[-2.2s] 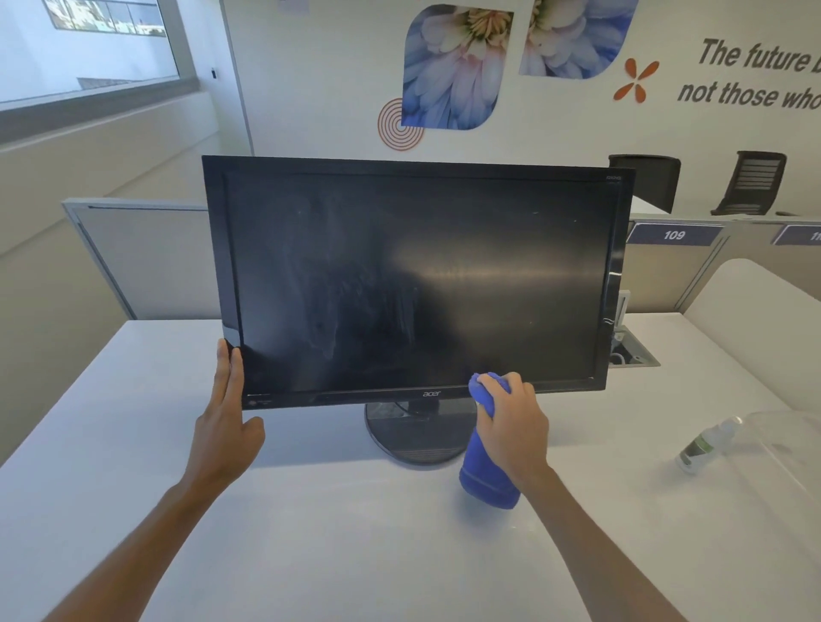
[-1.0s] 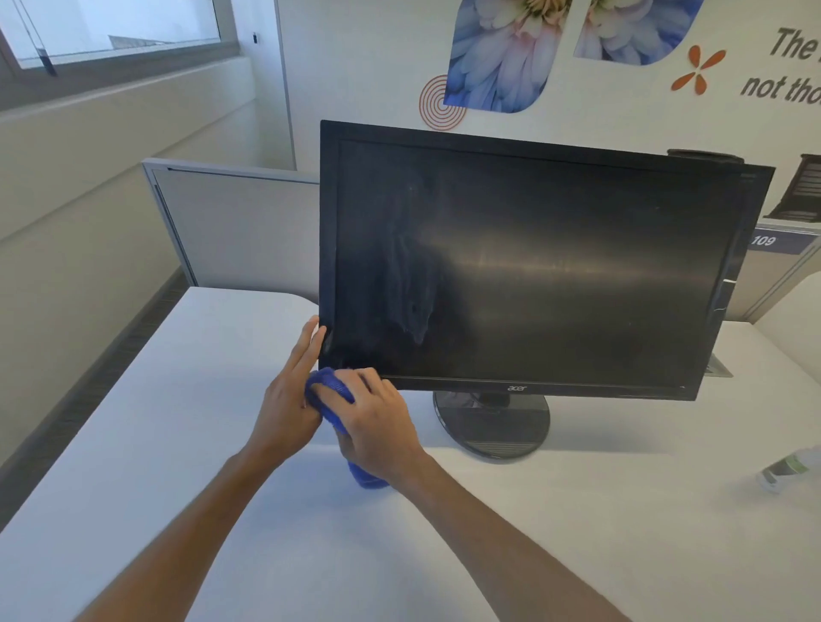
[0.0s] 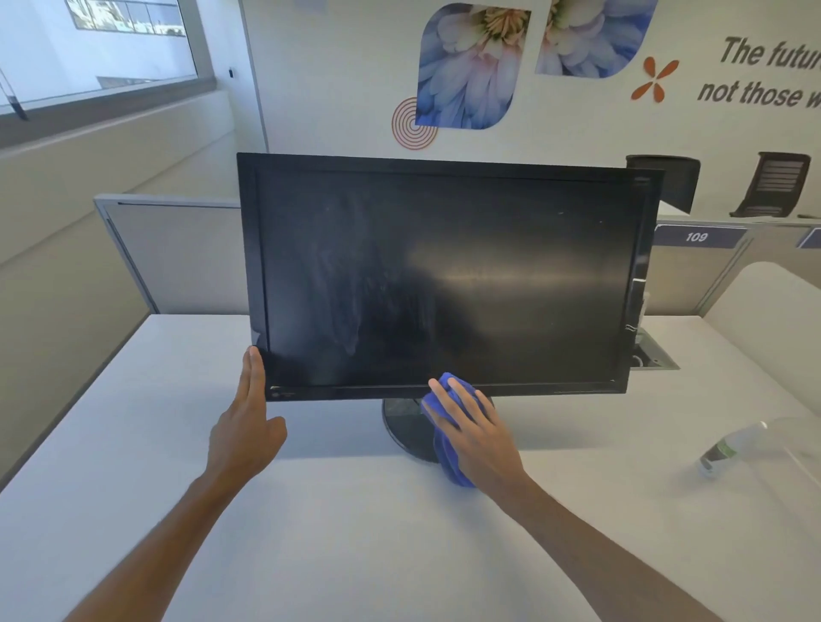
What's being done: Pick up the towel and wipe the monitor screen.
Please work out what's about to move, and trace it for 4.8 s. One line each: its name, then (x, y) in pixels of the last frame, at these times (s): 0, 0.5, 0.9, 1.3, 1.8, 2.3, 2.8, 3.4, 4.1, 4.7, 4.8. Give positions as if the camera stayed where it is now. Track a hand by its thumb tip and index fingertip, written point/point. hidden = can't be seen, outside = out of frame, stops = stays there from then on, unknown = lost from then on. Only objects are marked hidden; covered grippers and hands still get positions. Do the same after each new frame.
blue cloth towel: (454, 428) (560, 431) (607, 435) (606, 440) (536, 441) (594, 433) (637, 311) (580, 442) (387, 454) (250, 464) (258, 398)
left hand: (279, 419)/(253, 351) (285, 419)/(257, 352) (286, 415)/(257, 351) (286, 414)/(257, 351) (289, 416)/(257, 351) (287, 415)/(257, 350) (287, 416)/(257, 351) (279, 420)/(253, 351) (260, 422)/(250, 359) (229, 394)/(253, 370) (218, 400)/(240, 365)
right hand: (453, 435)/(431, 398) (560, 446)/(550, 404) (614, 434)/(604, 401) (615, 424)/(634, 386) (539, 427)/(567, 391) (620, 416)/(649, 386) (643, 287)/(652, 242) (583, 421)/(610, 385) (365, 444)/(395, 394) (224, 464)/(238, 400) (241, 405)/(247, 347)

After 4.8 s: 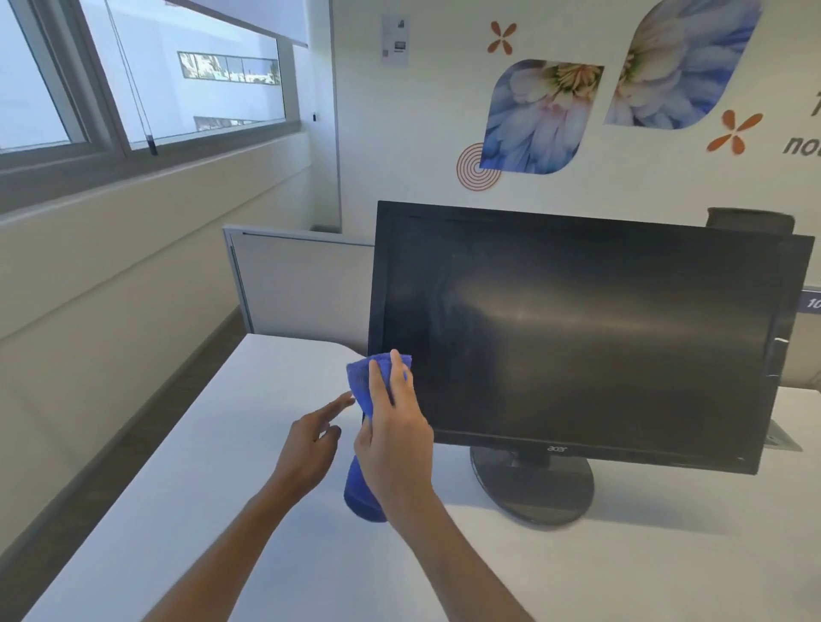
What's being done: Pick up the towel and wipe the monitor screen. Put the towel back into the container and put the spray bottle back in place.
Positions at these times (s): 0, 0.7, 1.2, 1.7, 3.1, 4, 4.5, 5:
blue cloth towel: (375, 433) (427, 550) outside outside outside outside outside outside
left hand: (332, 429)/(352, 397) (399, 447)/(407, 459) (514, 520)/(528, 518) (744, 584)/(744, 572) outside stops
right hand: (358, 438)/(369, 382) (409, 472)/(425, 412) (511, 577)/(565, 490) outside outside outside outside outside

